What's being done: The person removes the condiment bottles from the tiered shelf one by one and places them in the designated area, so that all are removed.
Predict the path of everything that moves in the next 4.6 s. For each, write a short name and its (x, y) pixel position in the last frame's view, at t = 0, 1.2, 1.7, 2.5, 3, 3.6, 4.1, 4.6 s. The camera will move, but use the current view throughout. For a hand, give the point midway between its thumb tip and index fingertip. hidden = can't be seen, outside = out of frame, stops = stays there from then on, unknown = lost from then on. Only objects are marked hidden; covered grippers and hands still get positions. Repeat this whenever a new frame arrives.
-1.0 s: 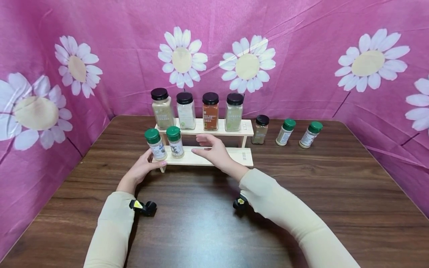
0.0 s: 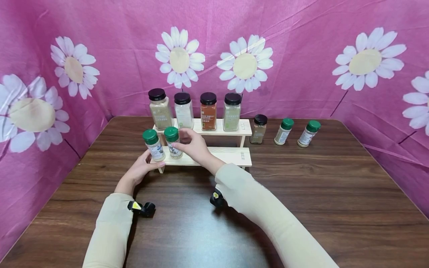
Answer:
green-capped spice bottle with dark picture label: (173, 143) (181, 144) (198, 144) (242, 145) (261, 146) (267, 147) (266, 144) (263, 143)
right hand: (177, 138) (181, 140) (202, 139) (249, 141) (268, 141) (274, 142) (273, 139) (270, 139)

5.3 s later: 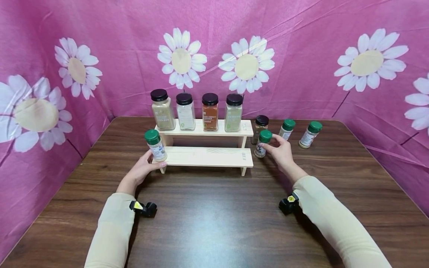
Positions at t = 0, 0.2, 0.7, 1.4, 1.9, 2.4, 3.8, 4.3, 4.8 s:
right hand: (269, 141) (269, 141) (272, 137) (279, 125) (271, 122) (261, 128) (201, 143) (182, 142) (171, 141)

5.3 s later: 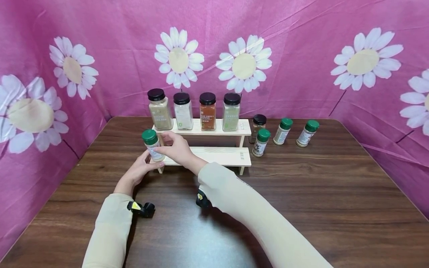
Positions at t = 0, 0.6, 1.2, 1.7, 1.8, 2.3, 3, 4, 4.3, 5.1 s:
green-capped spice bottle with pale label: (153, 145) (153, 145) (154, 147) (160, 145) (162, 143) (173, 140) (191, 145) (230, 156) (243, 156) (277, 155)
right hand: (157, 141) (152, 140) (152, 140) (158, 138) (161, 137) (173, 134) (192, 140) (235, 150) (249, 150) (288, 151)

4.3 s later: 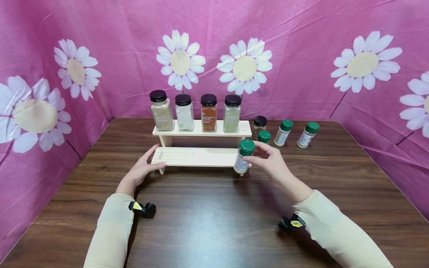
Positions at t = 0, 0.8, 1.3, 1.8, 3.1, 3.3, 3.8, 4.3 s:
green-capped spice bottle with pale label: (244, 156) (277, 156) (286, 151) (288, 147) stops
right hand: (250, 151) (288, 152) (298, 147) (297, 142) (296, 141) (298, 140) (301, 134) (301, 123)

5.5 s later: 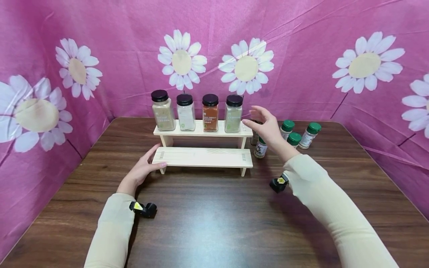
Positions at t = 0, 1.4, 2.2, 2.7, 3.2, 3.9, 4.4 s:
black-lidded square jar of pale green spice: (233, 114) (233, 114) (245, 109) (262, 109) (298, 108) (327, 122) (328, 135)
right hand: (252, 112) (236, 110) (247, 106) (265, 105) (300, 104) (330, 119) (335, 134)

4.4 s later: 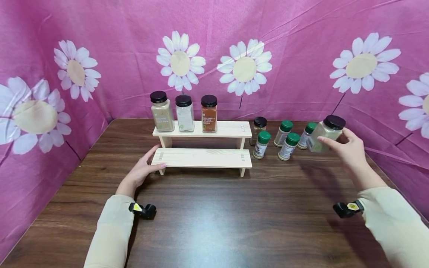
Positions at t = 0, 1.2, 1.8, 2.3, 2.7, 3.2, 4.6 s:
black-lidded square jar of pale green spice: (326, 135) (316, 148) stops
right hand: (333, 134) (322, 145) (322, 147) (323, 148) (324, 147) (336, 136) (298, 105)

